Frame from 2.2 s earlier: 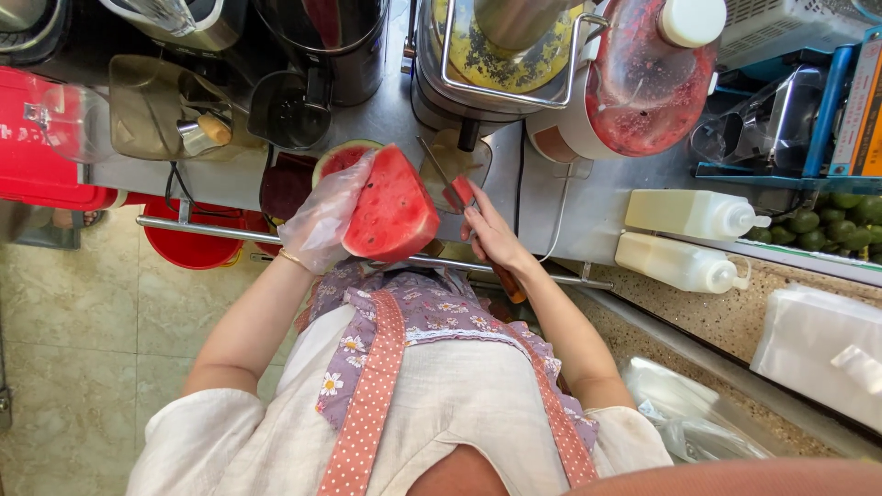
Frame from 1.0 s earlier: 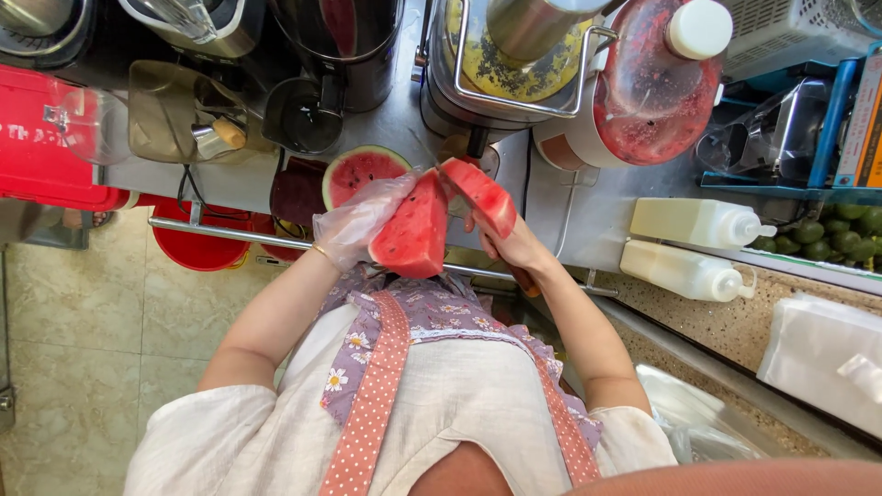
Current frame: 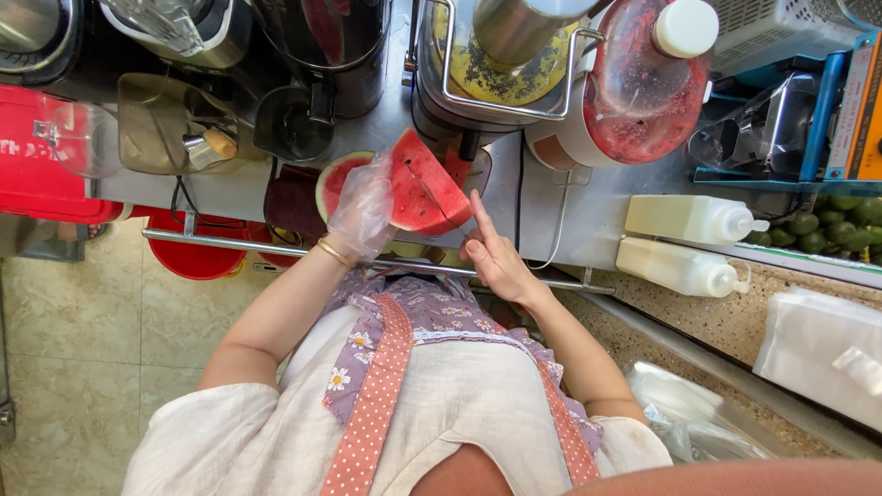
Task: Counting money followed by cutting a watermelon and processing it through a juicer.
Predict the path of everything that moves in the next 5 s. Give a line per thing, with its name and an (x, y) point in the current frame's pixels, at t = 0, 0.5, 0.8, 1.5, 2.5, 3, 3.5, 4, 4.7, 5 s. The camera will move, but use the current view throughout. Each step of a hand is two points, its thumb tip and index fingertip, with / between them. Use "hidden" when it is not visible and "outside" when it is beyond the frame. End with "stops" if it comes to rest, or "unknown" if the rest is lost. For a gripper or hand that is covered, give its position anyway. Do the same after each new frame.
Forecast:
knife with wooden handle: (455, 230) (466, 220) (469, 226) (445, 228) (483, 224) (480, 232) (491, 212) (499, 214) stops
peeled watermelon chunk: (416, 186) (409, 227) (392, 198) (406, 182) (409, 218) (383, 191) (378, 185) (355, 180) (343, 165) (348, 166)
watermelon slice: hidden (472, 194) (459, 182) (446, 151) stops
watermelon slice: hidden hidden hidden (428, 180) (482, 194) (433, 164) stops
left hand: (381, 156)/(402, 163) (408, 180)/(428, 186) (375, 157)/(396, 162) (382, 150)/(397, 142) (417, 164)/(438, 175) (363, 142)/(392, 151) (354, 138)/(389, 149) (336, 127)/(375, 140) (321, 115)/(360, 130) (326, 114)/(365, 121)
right hand: (468, 244)/(477, 193) (467, 217)/(464, 209) (474, 220)/(471, 199) (452, 244)/(464, 190) (481, 220)/(478, 212) (491, 235)/(498, 189) (491, 215)/(518, 199) (519, 80)/(507, 72) (529, 46)/(511, 41) (533, 69)/(517, 69)

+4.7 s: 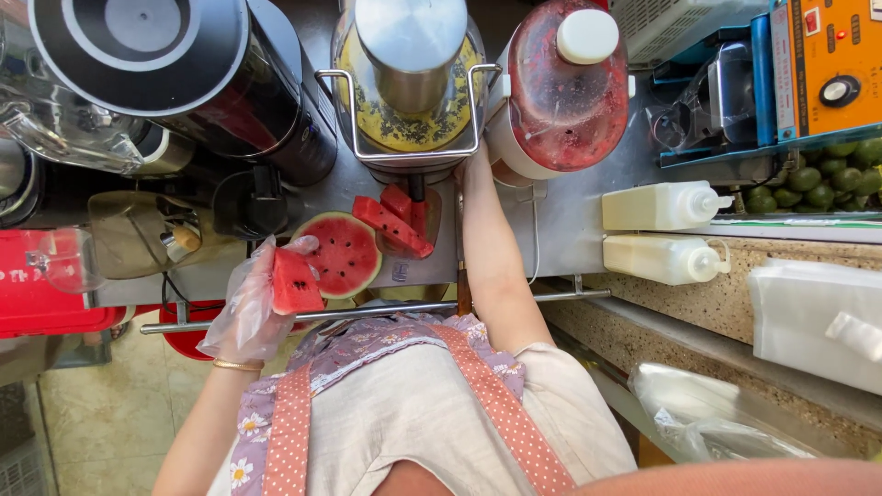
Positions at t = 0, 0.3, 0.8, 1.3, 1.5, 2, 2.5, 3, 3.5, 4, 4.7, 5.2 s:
white cylindrical juicer pusher: (587, 37) (587, 37) (643, 63) outside (790, 2) outside outside outside (695, 39) (647, 60) (702, 42) (696, 45)
peeled watermelon chunk: (295, 282) (298, 284) (556, 222) outside outside (709, 9) outside hidden hidden hidden hidden hidden
watermelon slice: (391, 226) (391, 226) (391, 226) (391, 226) (391, 226) (391, 226) (391, 226) (391, 226) (391, 226) (391, 226) (446, 261) (687, 91)
left hand: (265, 243)/(306, 244) (266, 243)/(307, 238) (553, 170)/(551, 147) outside (719, 7)/outside (711, 22)/(689, 13) (686, 37)/(701, 17) (693, 71)/(663, 43) (638, 193)/(654, 170) (449, 250)/(436, 223) (452, 258)/(453, 254) (701, 56)/(709, 38)
right hand: (471, 107)/(455, 104) (479, 126)/(466, 128) (617, 81)/(662, 20) outside outside outside outside outside (682, 31)/outside (624, 73)/(637, 28) (698, 28)/outside (762, 21)/(723, 9)

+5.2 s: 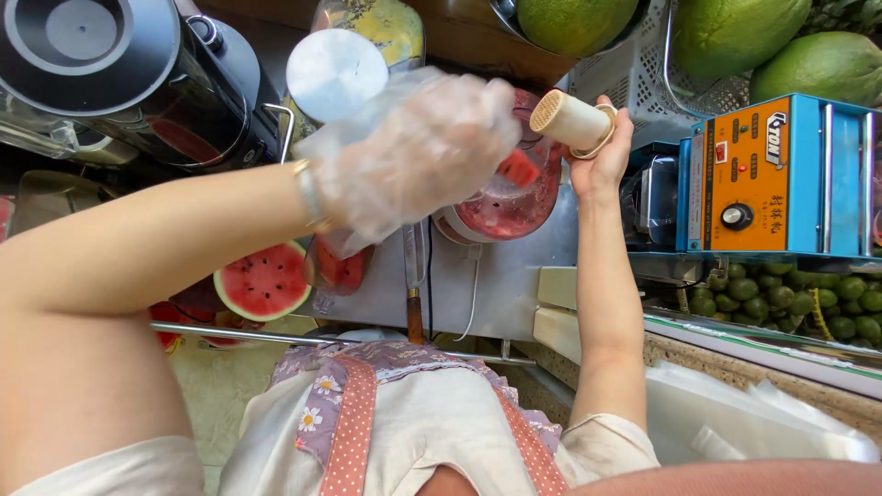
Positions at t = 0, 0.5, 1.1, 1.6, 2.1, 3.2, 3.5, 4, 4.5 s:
white cylindrical juicer pusher: (573, 123) (596, 116) (565, 108) (509, 121) (500, 131) (602, 117) (618, 111) (573, 79) (518, 103)
watermelon slice: (339, 265) (339, 265) (339, 265) (339, 265) (339, 280) hidden hidden (513, 108) (491, 129)
watermelon slice: (515, 167) (515, 146) (515, 128) hidden hidden hidden hidden hidden hidden
left hand: (472, 143)/(474, 129) (541, 108)/(546, 103) (524, 210)/(524, 167) (283, 269)/(286, 249) (312, 273)/(323, 258) (544, 71)/(545, 65) (555, 70)/(552, 73) (450, 223)/(461, 196) (310, 258)/(310, 264)
right hand: (627, 111)/(601, 94) (648, 110)/(619, 94) (600, 86)/(611, 57) (499, 126)/(507, 87) (487, 142)/(495, 104) (656, 112)/(624, 98) (677, 105)/(643, 94) (613, 47)/(618, 16) (530, 80)/(540, 45)

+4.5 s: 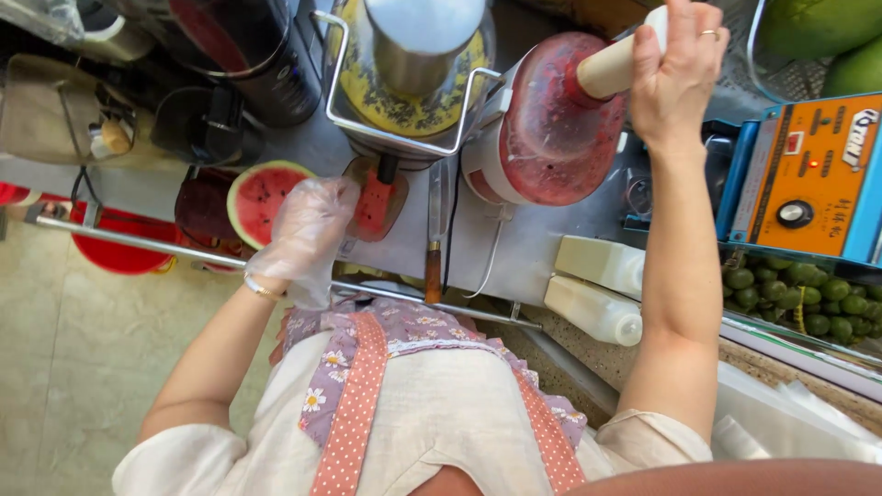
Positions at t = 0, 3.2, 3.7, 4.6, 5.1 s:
white cylindrical juicer pusher: (623, 61) (692, 98) (648, 93) (565, 82) (606, 93)
left hand: (356, 194)/(353, 199) (611, 82)/(616, 76) (442, 214)/(436, 214) (374, 185)/(361, 184) (370, 192)/(364, 182)
right hand: (649, 35)/outside (770, 98)/(731, 75) unknown

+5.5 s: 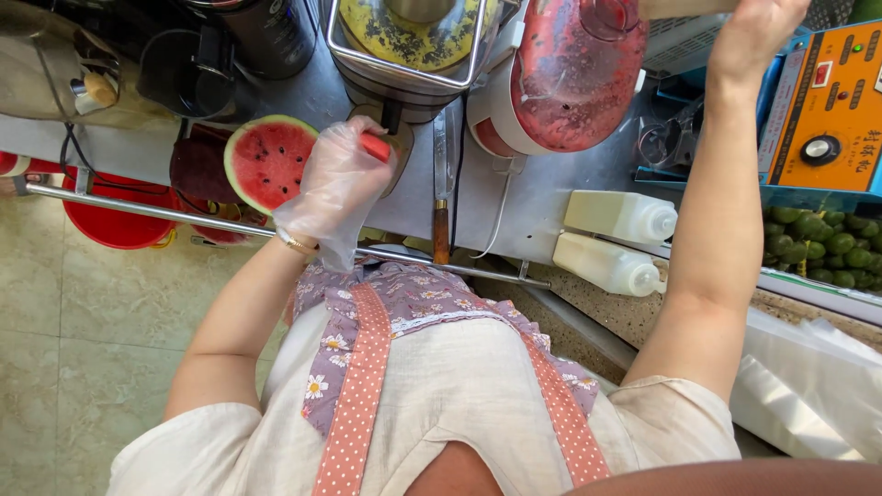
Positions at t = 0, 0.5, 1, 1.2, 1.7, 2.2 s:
white cylindrical juicer pusher: (663, 21) (700, 31) (695, 33) (698, 30) (705, 1) (616, 13)
watermelon slice: (375, 145) (633, 0) outside outside (636, 19) hidden
left hand: (390, 154)/(382, 137) (665, 17)/outside outside outside (576, 105)/(589, 77) (500, 168)/(505, 144)

